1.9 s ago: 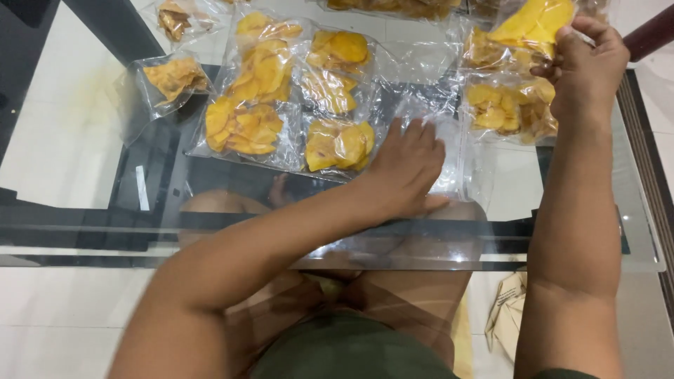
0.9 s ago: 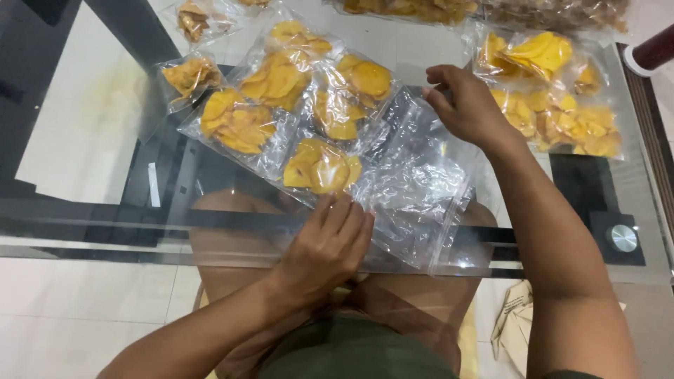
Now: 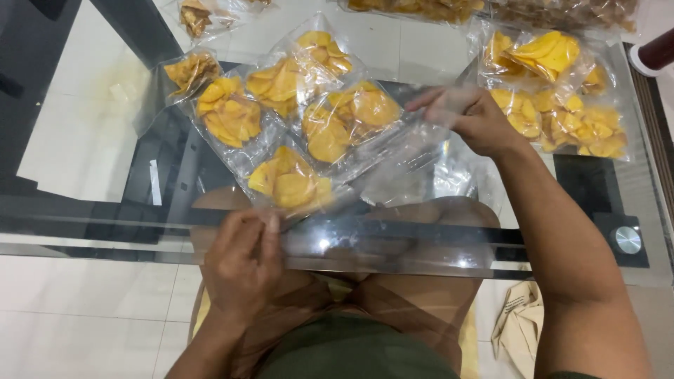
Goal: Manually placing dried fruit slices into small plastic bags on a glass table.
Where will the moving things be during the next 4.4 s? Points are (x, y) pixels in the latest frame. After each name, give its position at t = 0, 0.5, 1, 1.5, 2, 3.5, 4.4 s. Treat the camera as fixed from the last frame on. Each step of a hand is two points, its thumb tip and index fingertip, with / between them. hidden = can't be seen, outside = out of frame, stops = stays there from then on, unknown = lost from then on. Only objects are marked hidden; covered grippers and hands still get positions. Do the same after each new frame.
large clear bag filled with yellow fruit packets: (300, 121) (309, 124) (312, 115) (308, 112) (314, 106) hidden (544, 118)
left hand: (274, 222)/(278, 213) (249, 190)/(219, 161) (330, 197)/(324, 144) (311, 233)/(302, 136) (264, 188)/(262, 124) unknown
right hand: (427, 117)/(426, 125) (407, 117)/(412, 128) (410, 119)/(413, 130) (393, 163)/(375, 109) (425, 126)/(404, 92) (388, 72)/(392, 44) (612, 103)/(609, 102)

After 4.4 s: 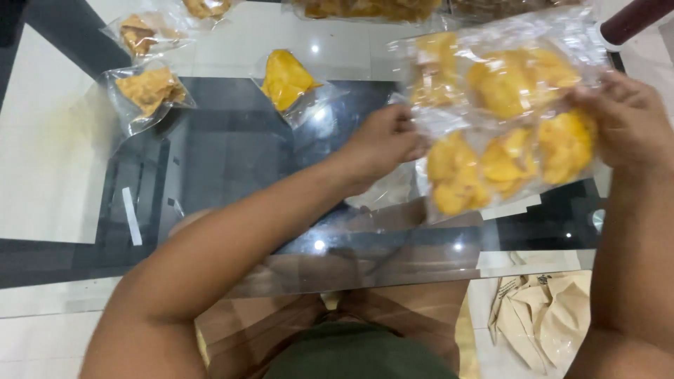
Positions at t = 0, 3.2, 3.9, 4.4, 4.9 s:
large clear bag filled with yellow fruit packets: (503, 114) (531, 64) stops
small bag of bright yellow fruit slices: (289, 81) (334, 108) (328, 110) stops
large clear plastic bag: hidden (616, 92) (289, 64) (271, 49) outside
left hand: (426, 134)/(430, 113) (312, 150)/(318, 108) (184, 32)/(168, 24) (103, 14)/(100, 24) outside
right hand: (571, 88)/(568, 87) (546, 125)/(558, 94) (387, 153)/(369, 153) (433, 89)/(426, 101) (353, 150)/(345, 107)

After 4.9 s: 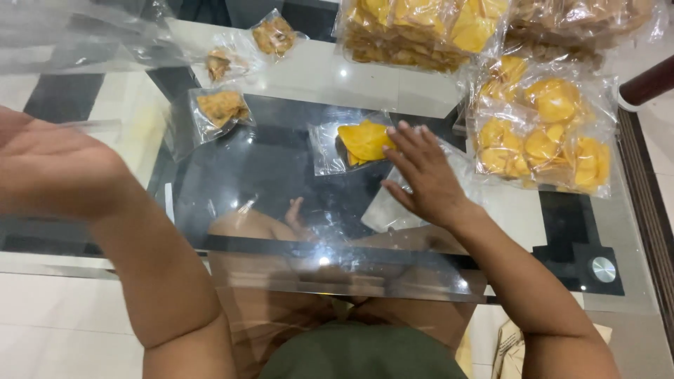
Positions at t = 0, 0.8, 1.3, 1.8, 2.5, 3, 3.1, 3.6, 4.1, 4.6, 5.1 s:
small bag of bright yellow fruit slices: (364, 142) (366, 139) (462, 141) (434, 143) (406, 157) (398, 147) (400, 146) (401, 144) (402, 133) stops
large clear plastic bag: (90, 37) (280, 127) (307, 106) (289, 103) stops
left hand: (7, 124)/(52, 165) (331, 159)/(323, 155) (363, 152)/(357, 148) (428, 118)/(420, 89) (404, 110)/(405, 112) (389, 104)/(379, 78) (389, 105)/(390, 79) (393, 114)/(401, 90) (398, 116)/(400, 108) (402, 103)/(400, 82) (392, 109)/(401, 87)
right hand: (382, 181)/(382, 146) (349, 178)/(369, 149) (475, 121)/(472, 115) (443, 120)/(444, 111) (418, 122)/(416, 109) (428, 116)/(440, 88) (429, 116)/(439, 84) (427, 121)/(431, 96) (428, 117)/(430, 106) (442, 110)/(446, 92) (432, 119)/(433, 97)

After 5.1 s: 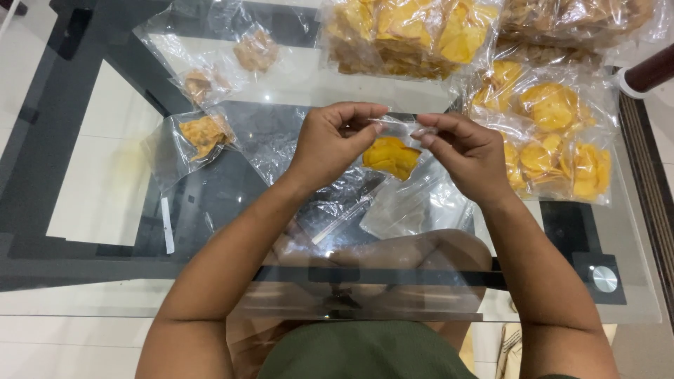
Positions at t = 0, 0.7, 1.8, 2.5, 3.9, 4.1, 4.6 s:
small bag of bright yellow fruit slices: (392, 155) (389, 152) (392, 156) (418, 122) (324, 165) (288, 160) (251, 179)
large clear plastic bag: (270, 132) (270, 132) (270, 132) (278, 147) (348, 160) (341, 155) (337, 171)
left hand: (378, 132)/(386, 109) (377, 156)/(383, 109) (387, 152)/(388, 137) (351, 187)/(337, 165) (461, 220)/(465, 204) (472, 231)/(478, 211) (434, 220)/(436, 191)
right hand: (420, 139)/(420, 116) (414, 147)/(415, 115) (406, 156)/(403, 139) (453, 122)/(457, 108) (366, 179)/(365, 166) (333, 173)/(337, 162) (297, 178)/(300, 181)

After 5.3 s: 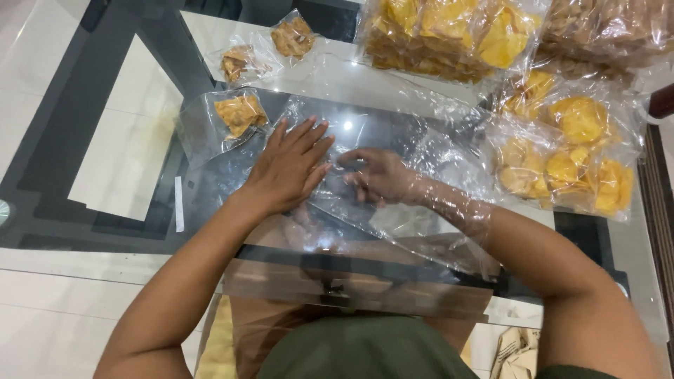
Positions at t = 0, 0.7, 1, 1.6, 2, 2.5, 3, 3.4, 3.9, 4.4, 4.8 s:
large clear plastic bag: (379, 163) (387, 140) (392, 145) (386, 139) (409, 137) stops
small bag of brownish-orange fruit pieces: (240, 114) (240, 114) (240, 114) (232, 106) (387, 145) (399, 148) (407, 155) (408, 144) (407, 132) (416, 135) (427, 138)
left hand: (332, 167)/(331, 142) (345, 151)/(331, 110) (253, 145)/(228, 82) (205, 107)/(203, 97) (375, 129)/(370, 137) (422, 112)/(406, 45) (418, 112)/(415, 121) (419, 113)/(420, 106) (422, 96)/(423, 88) (414, 97)/(412, 85) (420, 114)/(430, 94)
right hand: (349, 176)/(342, 160) (554, 119)/(564, 97) (408, 185)/(402, 152) (383, 201)/(380, 172) (381, 201)/(415, 122) (422, 142)/(425, 141) (446, 115)/(436, 119) (446, 119)/(445, 115) (465, 111)/(460, 102) (472, 104)/(483, 109) (465, 115)/(475, 90)

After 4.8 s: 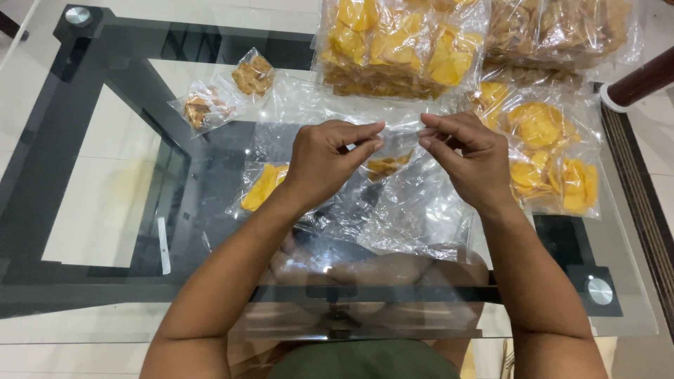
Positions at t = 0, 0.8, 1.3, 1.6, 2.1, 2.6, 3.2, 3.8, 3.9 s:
small bag of brownish-orange fruit pieces: (386, 164) (385, 157) (380, 149) (381, 140) (375, 144) (373, 147) (377, 151) (372, 148) (373, 147)
left hand: (375, 144)/(381, 124) (371, 139)/(377, 131) (371, 136)/(375, 130) (364, 146)/(367, 140) (355, 143)/(360, 132) (353, 143)/(363, 134) (361, 154)/(366, 130) (350, 145)/(358, 132) (353, 144)/(358, 133)
right hand: (419, 139)/(424, 115) (421, 138)/(421, 128) (416, 136)/(416, 129) (402, 147)/(404, 140) (401, 146)/(402, 139) (406, 145)/(401, 141) (399, 158)/(402, 136) (403, 148)/(402, 136) (404, 146)/(404, 136)

